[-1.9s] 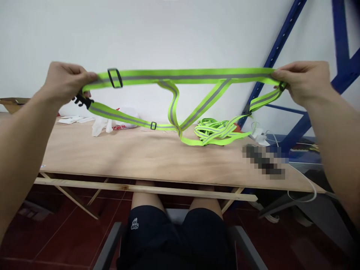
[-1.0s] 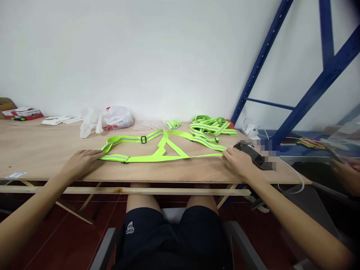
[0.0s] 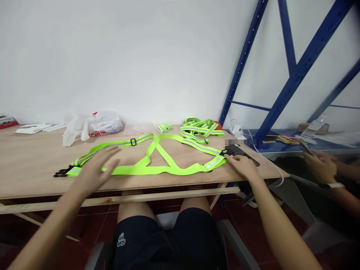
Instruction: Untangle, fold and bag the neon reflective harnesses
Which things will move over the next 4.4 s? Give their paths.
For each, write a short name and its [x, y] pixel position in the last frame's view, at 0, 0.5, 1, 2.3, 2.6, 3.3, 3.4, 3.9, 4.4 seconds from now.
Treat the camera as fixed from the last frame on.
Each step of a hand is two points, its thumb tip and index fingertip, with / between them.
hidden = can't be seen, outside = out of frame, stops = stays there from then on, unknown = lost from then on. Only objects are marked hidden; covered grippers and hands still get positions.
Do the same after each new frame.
neon green reflective harness with black buckle: [156, 154] [155, 156] [151, 155] [150, 158] [149, 158] [153, 157] [152, 157] [164, 157] [163, 157]
left hand: [120, 162]/[126, 150] [224, 189]/[213, 168] [184, 189]/[184, 181] [142, 156]/[142, 158] [66, 167]/[48, 181] [79, 163]/[65, 164] [76, 159]/[65, 160] [155, 166]/[156, 165] [141, 161]/[146, 154]
right hand: [226, 155]/[233, 163] [226, 146]/[228, 148] [184, 173]/[184, 171] [206, 170]/[204, 160] [188, 170]/[190, 170] [180, 174]/[182, 167] [180, 174]/[181, 167] [181, 171]/[183, 166] [181, 171]/[183, 165]

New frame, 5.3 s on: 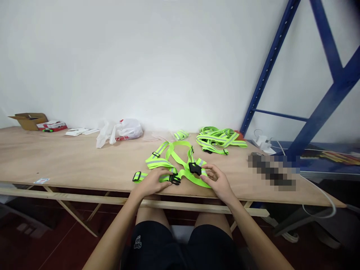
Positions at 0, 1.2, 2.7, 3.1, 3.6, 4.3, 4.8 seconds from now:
left hand: [172, 183]/[175, 175] [176, 176]/[178, 167] [162, 184]/[164, 176] [145, 184]/[151, 176] [142, 162]/[142, 158] [150, 183]/[149, 177] [150, 178]/[150, 173]
right hand: [200, 175]/[202, 168] [197, 178]/[194, 170] [220, 192]/[212, 177] [219, 184]/[212, 176] [220, 168]/[216, 161] [218, 182]/[214, 178] [215, 174]/[215, 182]

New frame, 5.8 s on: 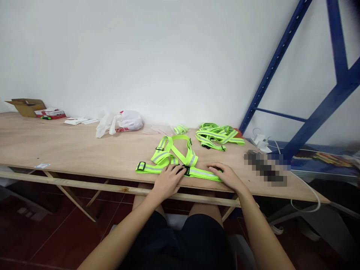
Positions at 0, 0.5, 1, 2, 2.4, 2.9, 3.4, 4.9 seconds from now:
left hand: [176, 183]/[186, 170] [177, 184]/[187, 170] [177, 184]/[187, 170] [178, 184]/[189, 168] [177, 185]/[189, 168] [177, 184]/[188, 168] [177, 184]/[189, 168] [191, 189]/[189, 168]

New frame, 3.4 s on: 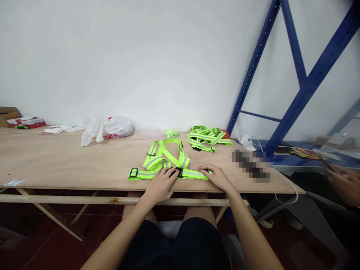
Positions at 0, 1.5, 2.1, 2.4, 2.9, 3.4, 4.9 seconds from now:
left hand: [169, 189]/[180, 172] [183, 193]/[181, 172] stops
right hand: [201, 170]/[199, 170] [201, 169]/[199, 170] [201, 169]/[202, 172] [202, 168]/[209, 173] [202, 168]/[212, 173] [190, 153]/[190, 153] [178, 147]/[180, 149]

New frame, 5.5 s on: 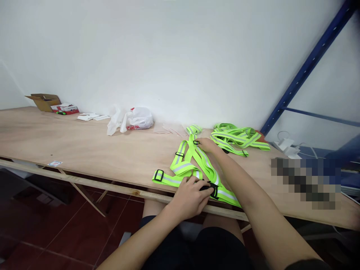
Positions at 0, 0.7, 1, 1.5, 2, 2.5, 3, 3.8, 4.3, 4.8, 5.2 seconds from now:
neon green reflective harness with black buckle: [192, 166] [196, 168] [194, 168] [195, 170] [195, 169] [198, 167] [201, 166] [198, 172] [200, 169] stops
left hand: [209, 197]/[214, 191] [208, 195]/[213, 190] [209, 196]/[214, 190] [208, 198]/[215, 189] [209, 198]/[215, 189] [209, 198]/[216, 190] [212, 204]/[218, 190] stops
right hand: [198, 144]/[194, 140] [211, 142]/[209, 141] [209, 141]/[207, 140] [186, 144]/[186, 143] [181, 157]/[178, 154] [188, 136]/[191, 130] [198, 127]/[200, 121] [194, 162]/[187, 155] [191, 149]/[183, 144] [204, 131]/[199, 125] [198, 148]/[204, 144]

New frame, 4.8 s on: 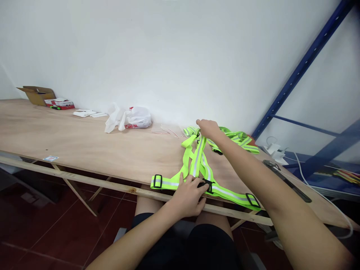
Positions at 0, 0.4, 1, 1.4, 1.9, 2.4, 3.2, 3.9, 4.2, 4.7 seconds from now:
neon green reflective harness with black buckle: [196, 165] [196, 166] [195, 162] [192, 168] [191, 171] [191, 171] [194, 164] [202, 168] [201, 168] [201, 165]
left hand: [206, 199]/[210, 187] [206, 199]/[210, 187] [206, 199]/[211, 187] [206, 200]/[209, 186] [208, 201]/[208, 188] [205, 206]/[206, 181] [204, 184]/[206, 174] [166, 183]/[171, 181] [167, 180]/[171, 172] [167, 174]/[168, 166]
right hand: [200, 132]/[196, 127] [194, 148]/[200, 145] [187, 122]/[186, 123] [181, 128]/[182, 127] [183, 140]/[183, 138] [185, 142]/[185, 143] [183, 137]/[182, 136] [248, 201]/[238, 195] [246, 195]/[238, 192] [201, 189]/[196, 179]

